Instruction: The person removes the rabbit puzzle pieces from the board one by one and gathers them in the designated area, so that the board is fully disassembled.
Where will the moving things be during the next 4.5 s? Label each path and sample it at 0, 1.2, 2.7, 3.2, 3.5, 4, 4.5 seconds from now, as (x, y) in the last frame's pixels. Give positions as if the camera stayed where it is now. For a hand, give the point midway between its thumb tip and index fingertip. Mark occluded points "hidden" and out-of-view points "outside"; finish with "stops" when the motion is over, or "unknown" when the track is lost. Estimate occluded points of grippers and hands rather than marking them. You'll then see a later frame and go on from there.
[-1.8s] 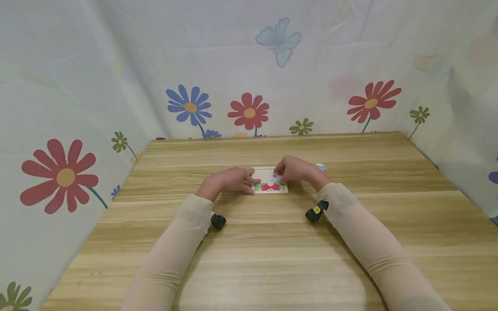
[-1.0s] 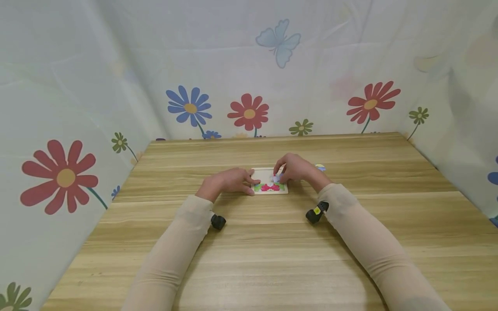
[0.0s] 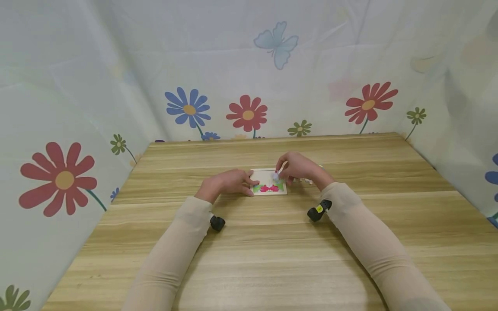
light blue puzzle piece: (275, 176) (312, 165) (321, 176) stops
right hand: (273, 174) (304, 166) (315, 177) (314, 176) (314, 176) (300, 171) (258, 183)

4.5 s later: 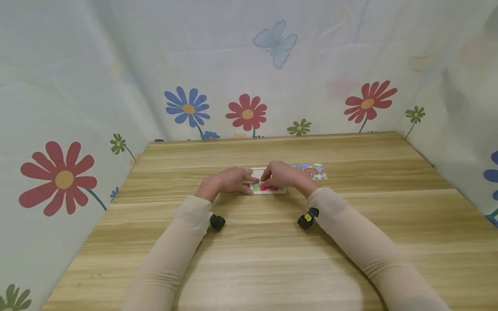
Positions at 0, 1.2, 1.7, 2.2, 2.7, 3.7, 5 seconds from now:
green corner puzzle piece: (256, 187) (255, 185) (256, 185) (258, 181) (269, 172) (293, 171) (297, 186)
right hand: (258, 182) (255, 183) (254, 180) (254, 174) (264, 171) (288, 170) (295, 186)

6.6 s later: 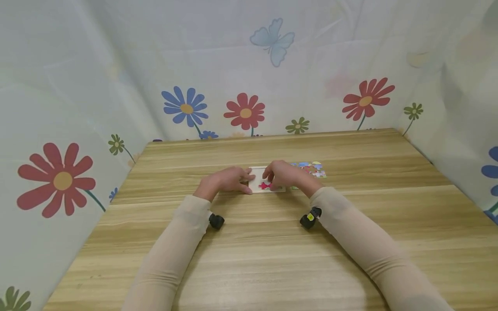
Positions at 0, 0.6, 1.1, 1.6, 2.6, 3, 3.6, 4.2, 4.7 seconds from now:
red puzzle piece: (265, 186) (265, 184) (265, 184) (264, 184) (291, 167) (301, 166) (309, 180) (307, 184) (306, 186)
right hand: (262, 183) (263, 184) (262, 184) (261, 184) (286, 167) (296, 166) (304, 181) (306, 183) (285, 179)

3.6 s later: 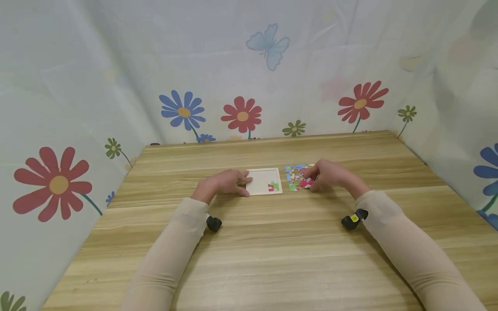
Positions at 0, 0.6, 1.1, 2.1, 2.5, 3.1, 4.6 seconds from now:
green and red corner puzzle piece: (273, 187) (273, 187) (273, 187) (273, 186) (273, 186) (272, 184) (319, 184)
right hand: (301, 183) (303, 186) (282, 182) (267, 185) (266, 187) (266, 182) (311, 180)

